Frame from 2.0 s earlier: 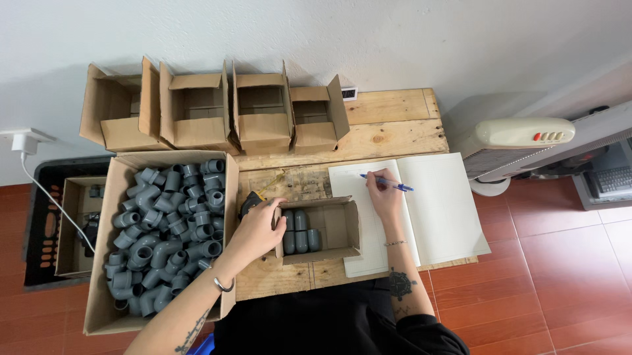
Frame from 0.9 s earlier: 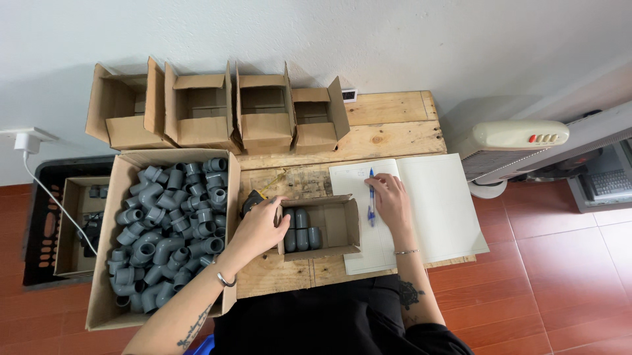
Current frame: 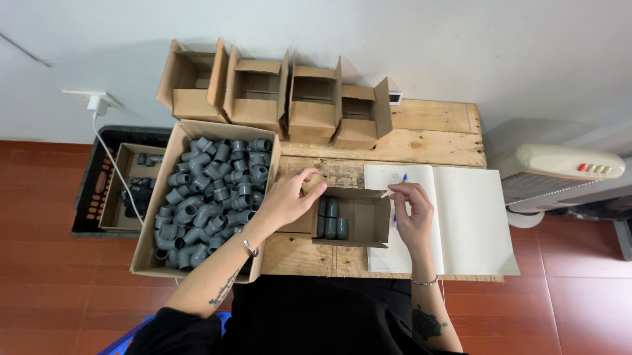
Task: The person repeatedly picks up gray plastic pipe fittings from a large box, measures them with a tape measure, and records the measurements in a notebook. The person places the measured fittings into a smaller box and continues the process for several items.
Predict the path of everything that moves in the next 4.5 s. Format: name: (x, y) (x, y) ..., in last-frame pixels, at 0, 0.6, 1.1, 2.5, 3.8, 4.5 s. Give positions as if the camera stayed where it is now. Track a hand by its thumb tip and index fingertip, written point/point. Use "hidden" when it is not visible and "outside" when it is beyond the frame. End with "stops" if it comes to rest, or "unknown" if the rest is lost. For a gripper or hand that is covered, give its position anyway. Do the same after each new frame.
black and yellow tape measure: (289, 188) (289, 188) (289, 188) (315, 188) (325, 209) (326, 208)
gray plastic elbow fitting: hidden (203, 159) (284, 172) (370, 176) (365, 174) (365, 174)
left hand: (325, 186)/(317, 175) (219, 176)/(206, 170) (291, 175)/(273, 161) (320, 207)/(324, 168) (326, 231)/(342, 190) (327, 229)/(343, 189)
right hand: (399, 192)/(390, 186) (381, 192)/(369, 190) (342, 198)/(333, 191) (369, 180)/(379, 165) (364, 181)/(372, 166) (364, 182)/(372, 165)

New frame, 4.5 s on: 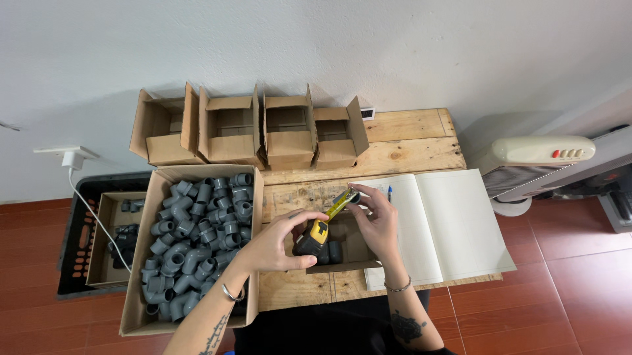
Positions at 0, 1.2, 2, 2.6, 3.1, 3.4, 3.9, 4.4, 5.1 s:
black and yellow tape measure: (313, 241) (317, 242) (317, 243) (317, 244) (317, 244) (317, 242) (323, 244) stops
gray plastic elbow fitting: (349, 197) (357, 192) (361, 191) (361, 192) (361, 192) (359, 192) (350, 200) stops
left hand: (318, 263)/(328, 217) (321, 266)/(330, 219) (321, 268)/(329, 222) (321, 269)/(329, 223) (321, 271)/(329, 224) (322, 270)/(330, 222) (329, 273)/(334, 224) stops
right hand: (349, 205)/(354, 187) (357, 199)/(357, 181) (367, 194)/(362, 180) (368, 195)/(361, 181) (368, 195)/(361, 181) (367, 196)/(363, 186) (356, 205)/(355, 191) stops

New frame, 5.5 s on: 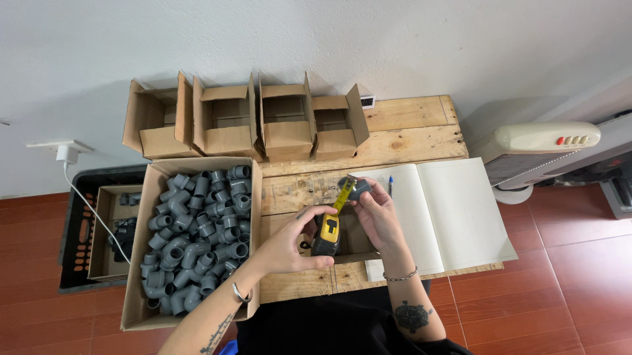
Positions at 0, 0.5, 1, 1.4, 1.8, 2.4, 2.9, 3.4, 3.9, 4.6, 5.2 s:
right hand: (361, 192)/(357, 179) (354, 191)/(353, 180) (353, 190)/(352, 180) (353, 190)/(352, 181) (353, 191)/(352, 181) (377, 182)/(357, 185) (375, 185)/(356, 183) (374, 185)/(355, 181) (373, 185)/(353, 180) (363, 190)/(353, 174) (364, 191)/(355, 174)

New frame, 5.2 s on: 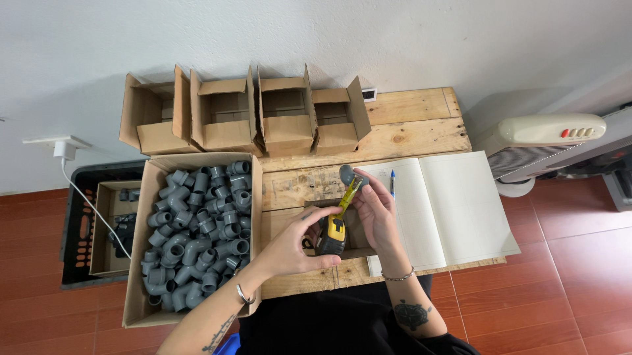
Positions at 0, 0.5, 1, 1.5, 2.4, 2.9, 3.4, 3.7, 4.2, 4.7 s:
blue ballpoint pen: (393, 185) (393, 185) (393, 185) (393, 185) (393, 185) (393, 185) (392, 199) (441, 162) (410, 173) (410, 173)
black and yellow tape measure: (333, 236) (333, 235) (307, 206) (292, 207) (283, 199) stops
gray plastic elbow fitting: (352, 177) (352, 177) (364, 182) (366, 204) (335, 215) stops
left hand: (340, 266)/(341, 210) (341, 265)/(341, 210) (321, 235)/(312, 181) (288, 215)/(292, 191) (317, 222)/(318, 199) (315, 222)/(315, 197) (317, 224)/(319, 200) stops
right hand: (365, 186)/(357, 168) (365, 186)/(356, 169) (385, 185)/(370, 178) (378, 212)/(370, 189) (335, 218)/(344, 218) (366, 204)/(360, 203) (395, 183)/(392, 174) (417, 166)/(421, 153) (389, 171)/(388, 172) (391, 171)/(390, 175)

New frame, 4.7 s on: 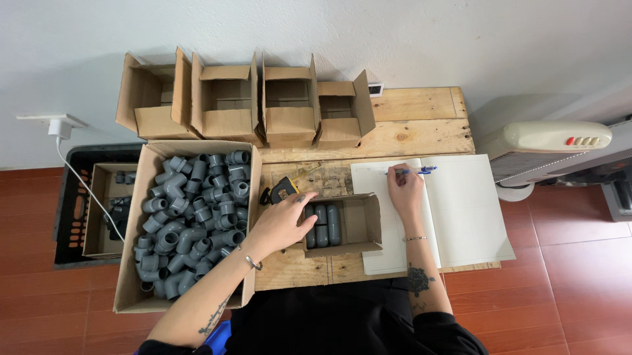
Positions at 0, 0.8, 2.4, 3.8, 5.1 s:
blue ballpoint pen: (411, 172) (392, 208) (390, 193) stops
black and yellow tape measure: (282, 190) (282, 190) (282, 190) (282, 190) (294, 183)
gray plastic elbow fitting: hidden hidden hidden (284, 222) (356, 187)
left hand: (316, 220)/(318, 194) (314, 218)/(316, 193) outside (276, 230)/(290, 208) (299, 203)/(297, 168)
right hand: (392, 168)/(390, 172) (404, 195)/(393, 193) (404, 193)/(391, 189) (322, 220)/(307, 207) (352, 194)/(357, 172)

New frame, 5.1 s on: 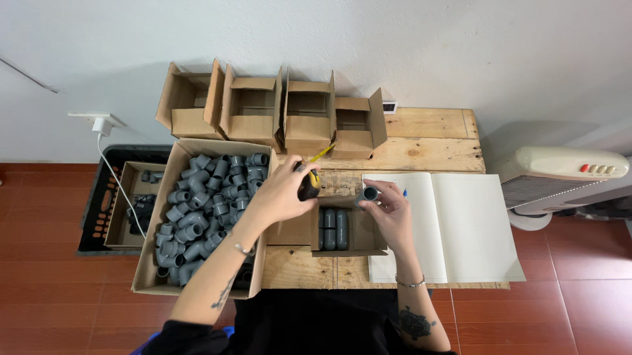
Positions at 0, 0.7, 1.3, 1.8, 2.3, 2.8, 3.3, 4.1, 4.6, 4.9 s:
black and yellow tape measure: (308, 185) (323, 228) (322, 227) (322, 226) (323, 226) (327, 227) stops
left hand: (312, 205)/(312, 173) (322, 255)/(337, 213) (322, 252)/(337, 213) (322, 253)/(337, 214) (323, 255)/(337, 214) stops
right hand: (362, 201)/(368, 181) (354, 201)/(360, 184) (353, 200)/(360, 183) (353, 200)/(361, 183) (355, 199)/(361, 181) (366, 194)/(367, 175) (365, 193)/(365, 176) (365, 193)/(365, 177) (366, 192)/(366, 176) (376, 188)/(372, 176)

